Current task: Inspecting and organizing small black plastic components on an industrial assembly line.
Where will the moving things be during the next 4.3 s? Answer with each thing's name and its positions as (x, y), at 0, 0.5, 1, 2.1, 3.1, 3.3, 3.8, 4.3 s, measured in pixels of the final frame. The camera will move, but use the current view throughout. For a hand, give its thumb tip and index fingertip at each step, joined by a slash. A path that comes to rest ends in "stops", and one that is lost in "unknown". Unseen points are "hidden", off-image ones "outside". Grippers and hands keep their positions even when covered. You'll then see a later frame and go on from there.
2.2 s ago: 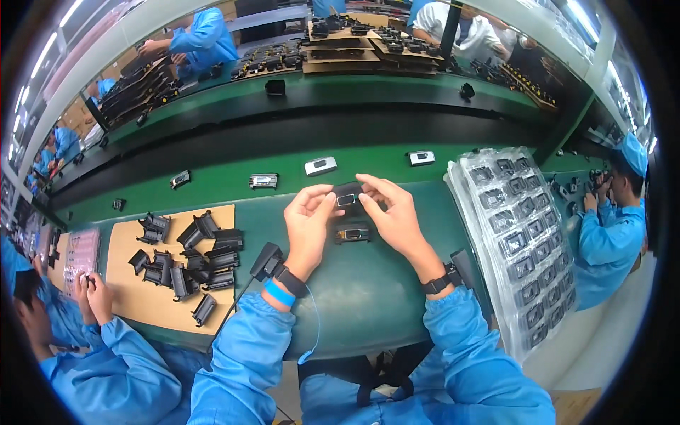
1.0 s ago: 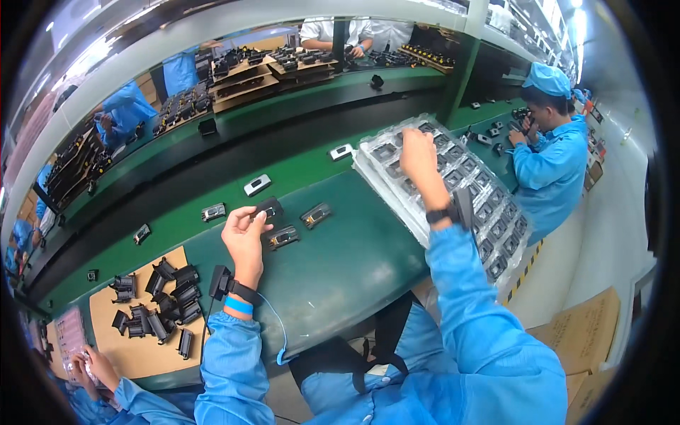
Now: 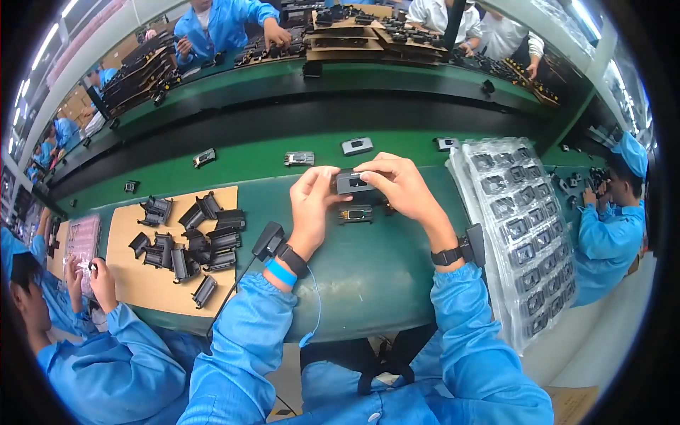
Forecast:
black plastic device body: (346, 186) (348, 190) (350, 191) (331, 179) (332, 183) (343, 189) stops
gray windowed plastic cover: (354, 182) (352, 184) (353, 185) (369, 158) (357, 172) (349, 182) stops
left hand: (328, 171)/(338, 171) (336, 178)/(339, 168) (339, 180)/(340, 171) (346, 182)/(329, 164) (329, 177)/(327, 166) (321, 171)/(330, 167) (332, 176)/(339, 169) (334, 178)/(339, 169)
right hand: (365, 177)/(360, 171) (361, 195)/(358, 173) (362, 198)/(358, 173) (369, 179)/(374, 156) (365, 188)/(366, 163) (360, 196)/(359, 170) stops

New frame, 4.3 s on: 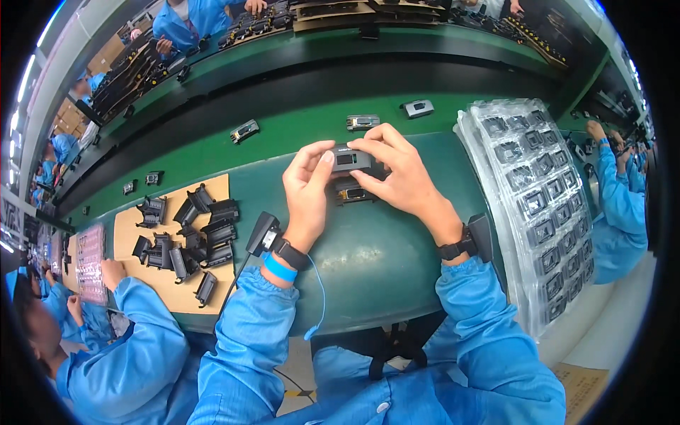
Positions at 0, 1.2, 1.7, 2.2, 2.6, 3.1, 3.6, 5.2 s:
black plastic device body: (345, 167) (341, 113) (351, 110) stops
gray windowed plastic cover: (348, 159) (341, 112) (351, 109) stops
black plastic device body: (363, 122) hidden (374, 116) (350, 158) (353, 156) (350, 169) (345, 162) (349, 163)
gray windowed plastic cover: hidden hidden hidden hidden hidden (545, 230) (530, 205) (349, 158)
left hand: (329, 155)/(334, 143) (328, 148)/(321, 137) (327, 154)/(322, 143) (335, 154)/(339, 146) (340, 160)/(338, 147) (347, 167)/(342, 152) (349, 162)/(341, 149) (337, 159)/(335, 144)
right hand: (359, 175)/(355, 146) (345, 104)/(345, 92) (369, 124)/(376, 104) (368, 155)/(362, 137) (360, 158)/(357, 144) (430, 182)/(427, 169) (540, 221)/(529, 203) (363, 166)/(355, 147)

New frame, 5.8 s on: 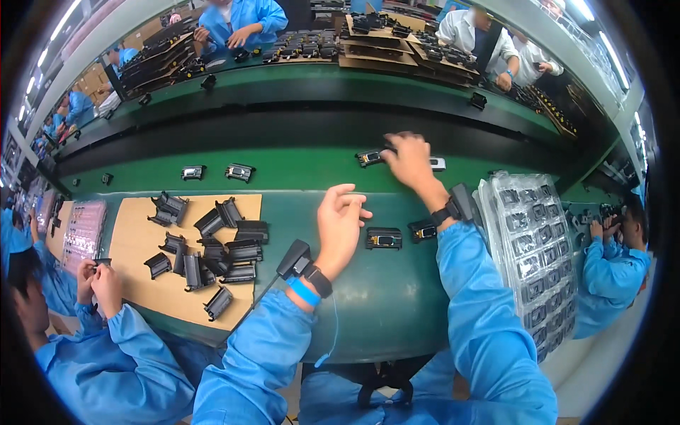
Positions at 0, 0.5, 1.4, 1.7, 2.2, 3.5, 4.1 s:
black plastic device body: (393, 142) (416, 145) stops
gray windowed plastic cover: (393, 141) (417, 144) stops
black plastic device body: (371, 157) (382, 200) (397, 205) (395, 214) (392, 212) (395, 214) (394, 207)
left hand: (360, 198)/(356, 186) (370, 194)/(363, 181) (390, 212)/(387, 192) (387, 215)/(382, 201) (387, 207)/(385, 195) (381, 200)/(388, 192) (377, 201)/(382, 185)
right hand: (389, 155)/(390, 139) (380, 210)/(377, 184) (404, 210)/(404, 192) (398, 221)/(399, 208) (544, 230)/(542, 216) (402, 206)/(396, 197) (400, 211)/(398, 192)

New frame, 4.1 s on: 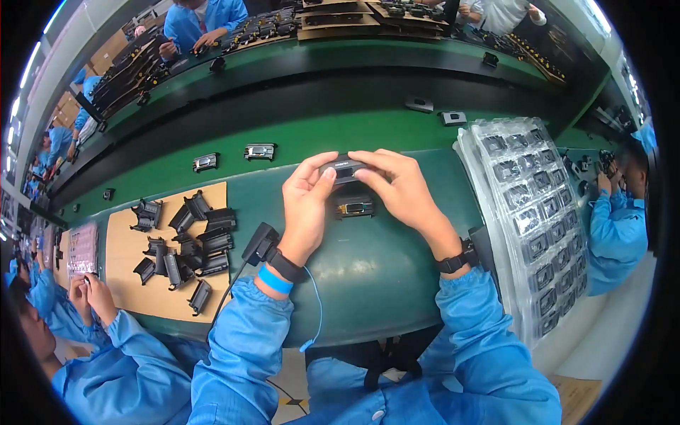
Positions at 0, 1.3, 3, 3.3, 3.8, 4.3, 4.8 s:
black plastic device body: (343, 173) (461, 122) stops
gray windowed plastic cover: (343, 169) (461, 121) stops
black plastic device body: (355, 208) (358, 182) (342, 176) (355, 174) (362, 180) (355, 180) (397, 118)
gray windowed plastic cover: hidden hidden (533, 158) (388, 186) (365, 175) (355, 175) (397, 117)
left hand: (332, 170)/(336, 152) (344, 170)/(345, 164) (351, 180)/(342, 165) (338, 165)/(347, 160) (348, 177)/(351, 162) (343, 178)/(345, 161) (336, 172)/(333, 154)
right hand: (360, 176)/(354, 156) (374, 186)/(366, 168) (540, 172)/(539, 168) (398, 188)/(393, 175) (374, 185)/(369, 167) (372, 182)/(367, 165) (404, 116)/(402, 103)

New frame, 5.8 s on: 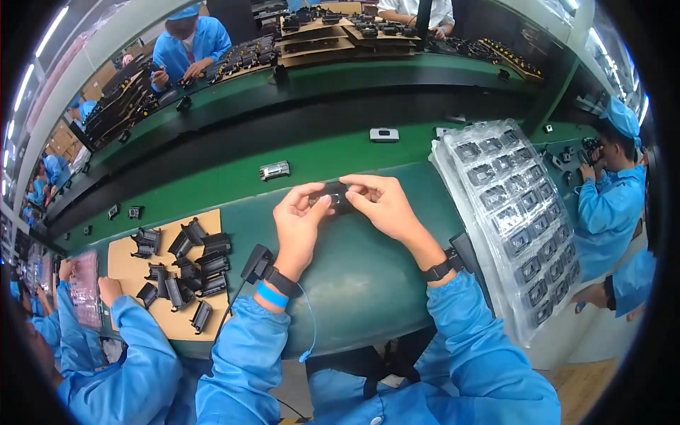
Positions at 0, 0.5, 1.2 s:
black plastic device body: (333, 195) (356, 189) (358, 211)
right hand: (350, 196)/(343, 180) (343, 197)/(341, 183) (529, 251)/(520, 238)

